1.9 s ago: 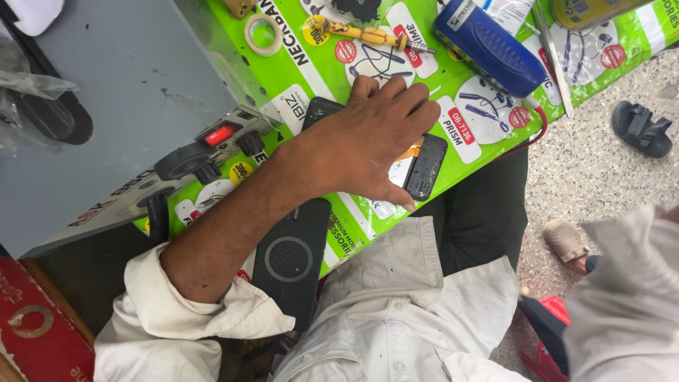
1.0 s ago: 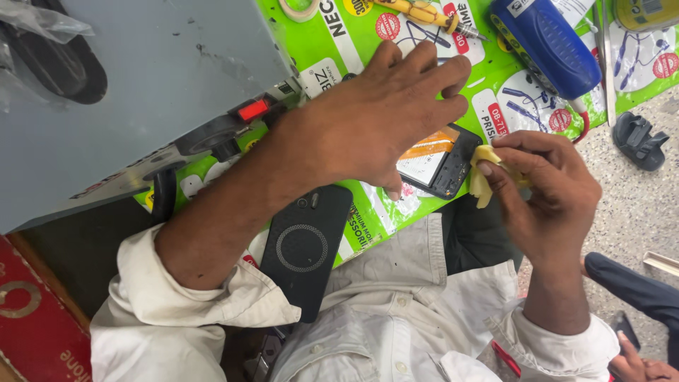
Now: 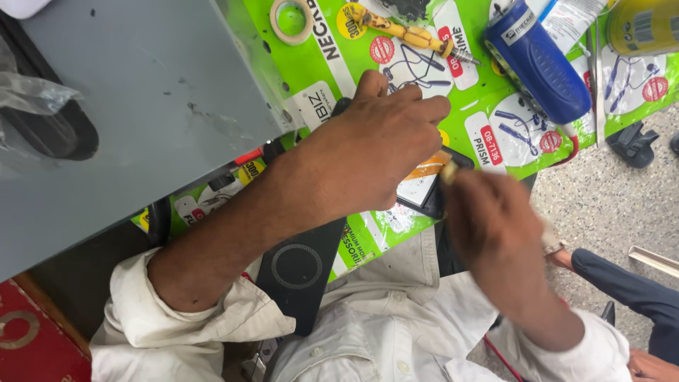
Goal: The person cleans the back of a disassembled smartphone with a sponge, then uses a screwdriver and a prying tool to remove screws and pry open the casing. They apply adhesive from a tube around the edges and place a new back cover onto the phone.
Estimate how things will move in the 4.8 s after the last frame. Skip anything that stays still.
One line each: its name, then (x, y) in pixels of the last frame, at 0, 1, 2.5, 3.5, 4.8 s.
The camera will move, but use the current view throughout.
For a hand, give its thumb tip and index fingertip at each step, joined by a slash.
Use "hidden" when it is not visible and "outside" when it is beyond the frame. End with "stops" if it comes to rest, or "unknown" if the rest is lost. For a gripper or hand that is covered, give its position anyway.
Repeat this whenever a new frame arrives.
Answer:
opened black smartphone: (424, 180) (434, 176) (394, 150) (418, 161) (445, 161)
yellow sponge cloth: (449, 173) (444, 193) (428, 206) (454, 216) (469, 188)
left hand: (382, 183)/(416, 158) (391, 194)/(423, 171) (404, 177)/(412, 169) (405, 188)/(370, 79) (439, 222)/(426, 109)
right hand: (450, 190)/(457, 174) (452, 193)/(454, 171) (432, 218)/(438, 205) (448, 210)/(458, 201) (475, 174)/(490, 166)

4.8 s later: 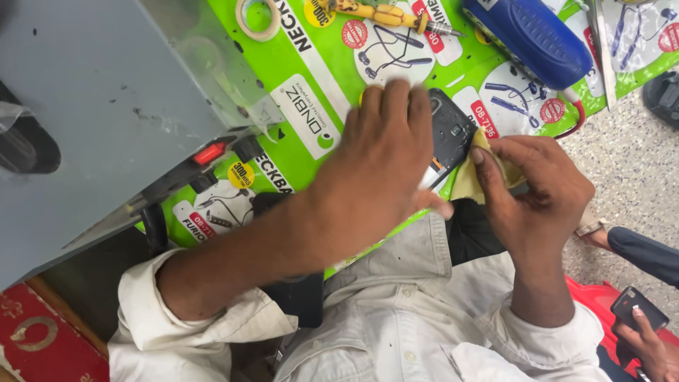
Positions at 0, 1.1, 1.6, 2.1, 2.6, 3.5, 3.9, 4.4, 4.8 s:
opened black smartphone: (441, 143) (450, 145) (430, 177) (428, 184) (442, 165) (452, 121) (450, 148) (454, 123) (455, 118)
yellow sponge cloth: (473, 170) (461, 163) (442, 148) (450, 147) (458, 147) (450, 136) (470, 137) (465, 132) (461, 128)
left hand: (441, 208)/(415, 91) (417, 190)/(419, 114) (414, 165)/(454, 75) (400, 162)/(450, 49) (397, 175)/(433, 101) (409, 157)/(421, 123) (410, 159)/(419, 128) (401, 167)/(416, 131) (404, 166)/(417, 129)
right hand: (478, 154)/(493, 144) (467, 168)/(474, 154) (446, 161)/(448, 145) (439, 137)/(430, 110) (472, 152)/(476, 143) (460, 147)/(462, 131) (470, 159)/(467, 140) (454, 153)/(451, 134) (451, 157)/(446, 132)

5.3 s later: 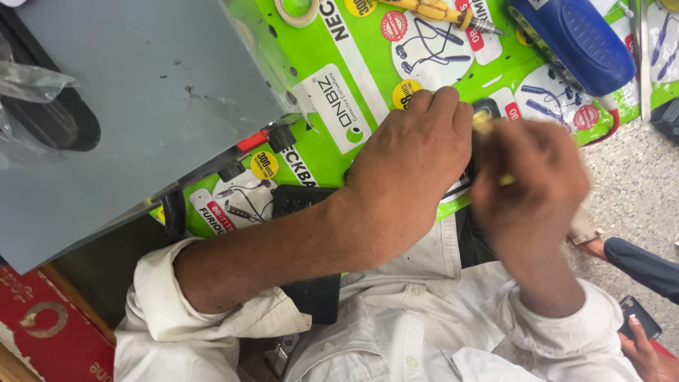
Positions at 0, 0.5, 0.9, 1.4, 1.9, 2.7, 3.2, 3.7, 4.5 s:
opened black smartphone: (471, 154) (480, 118) (474, 152) (475, 153) (462, 168) (473, 157) (462, 151) stops
yellow sponge cloth: (482, 124) (489, 122) (495, 121) (541, 164) (472, 141) (534, 140) (464, 143) (492, 142) (485, 126)
left hand: (420, 166)/(440, 127) (420, 163)/(441, 126) (415, 162)/(440, 123) (420, 196)/(449, 126) (413, 178)/(447, 131) (408, 176)/(434, 136) (415, 197)/(435, 131) (416, 195)/(432, 133) (412, 171)/(417, 157)
right hand: (490, 146)/(491, 127) (485, 138)/(487, 125) (488, 134)/(496, 125) (570, 129)/(575, 119) (478, 159)/(481, 143) (532, 141)/(542, 137) (503, 146)/(503, 149) (495, 151)/(507, 146) (493, 147)/(501, 134)

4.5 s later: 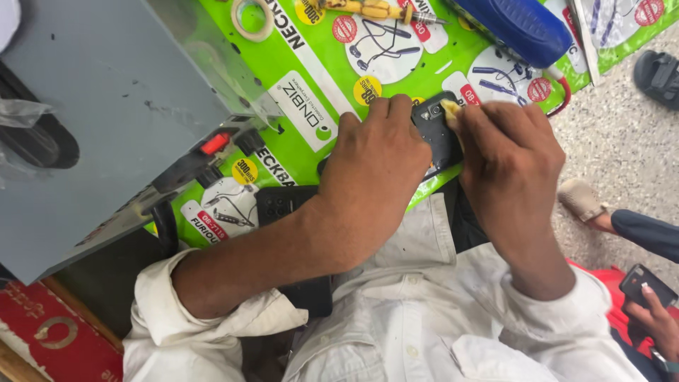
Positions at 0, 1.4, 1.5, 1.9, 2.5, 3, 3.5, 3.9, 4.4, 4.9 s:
yellow sponge cloth: (451, 110) (470, 118) (469, 107) (488, 117) (465, 124) (462, 115) (471, 136) (470, 156) (468, 151) (455, 163)
left hand: (390, 162)/(393, 149) (406, 164)/(402, 159) (414, 165)/(407, 160) (402, 167)/(402, 162) (400, 166)/(400, 160) (399, 195)/(398, 158) (395, 193)/(397, 153) (394, 193)/(393, 153) (390, 194)/(392, 164) (394, 174)/(397, 167)
right hand: (462, 129)/(466, 116) (478, 128)/(471, 112) (478, 133)/(469, 118) (486, 124)/(490, 116) (473, 131)/(470, 116) (477, 132)/(468, 117) (494, 155)/(474, 134) (494, 176)/(477, 151) (488, 167)/(472, 145) (466, 167)/(472, 159)

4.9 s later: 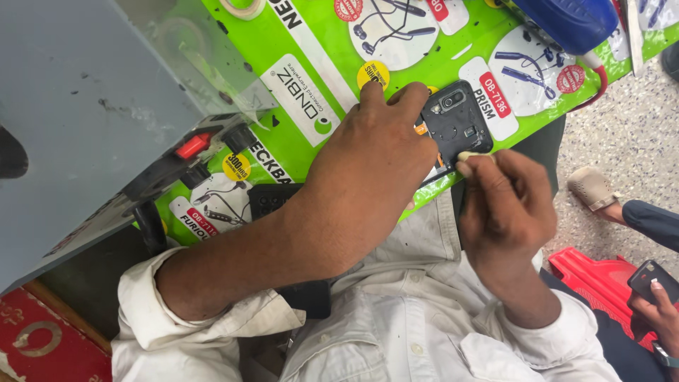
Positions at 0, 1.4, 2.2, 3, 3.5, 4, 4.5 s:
yellow screwdriver: outside outside (588, 196) (531, 212) (534, 210) (523, 214) (522, 212)
left hand: (399, 169)/(403, 162) (393, 167)/(401, 153) (388, 169)/(389, 159) stops

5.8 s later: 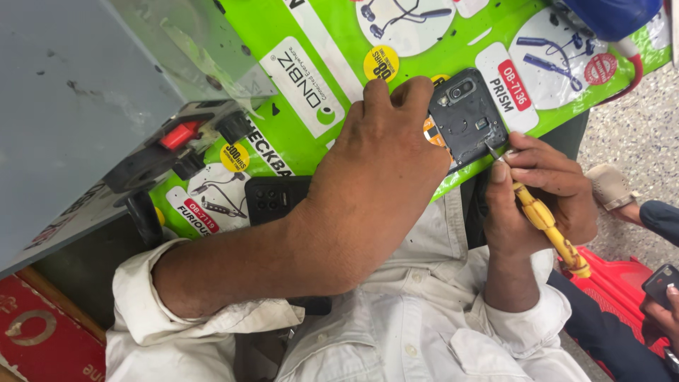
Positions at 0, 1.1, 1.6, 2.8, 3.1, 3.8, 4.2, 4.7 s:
opened black smartphone: (460, 121) (461, 117) (463, 118) (462, 116) (463, 116) (462, 119) (476, 125) (473, 125)
yellow screwdriver: (541, 215) (538, 214) (535, 218) (524, 226) (527, 224) (544, 214) (536, 219) (524, 217)
left hand: (389, 169)/(393, 155) (388, 169)/(392, 151) (390, 168)/(394, 147) (389, 168)/(391, 148) (391, 170)/(392, 150) (388, 170)/(392, 148) (463, 193)/(463, 64) (462, 177)/(451, 65)
right hand: (501, 159)/(527, 169) (505, 158)/(531, 169) (489, 162)/(515, 176) (484, 171)/(510, 183) (485, 169)/(511, 181) (501, 160)/(531, 172) (496, 162)/(522, 170) (493, 161)/(521, 172)

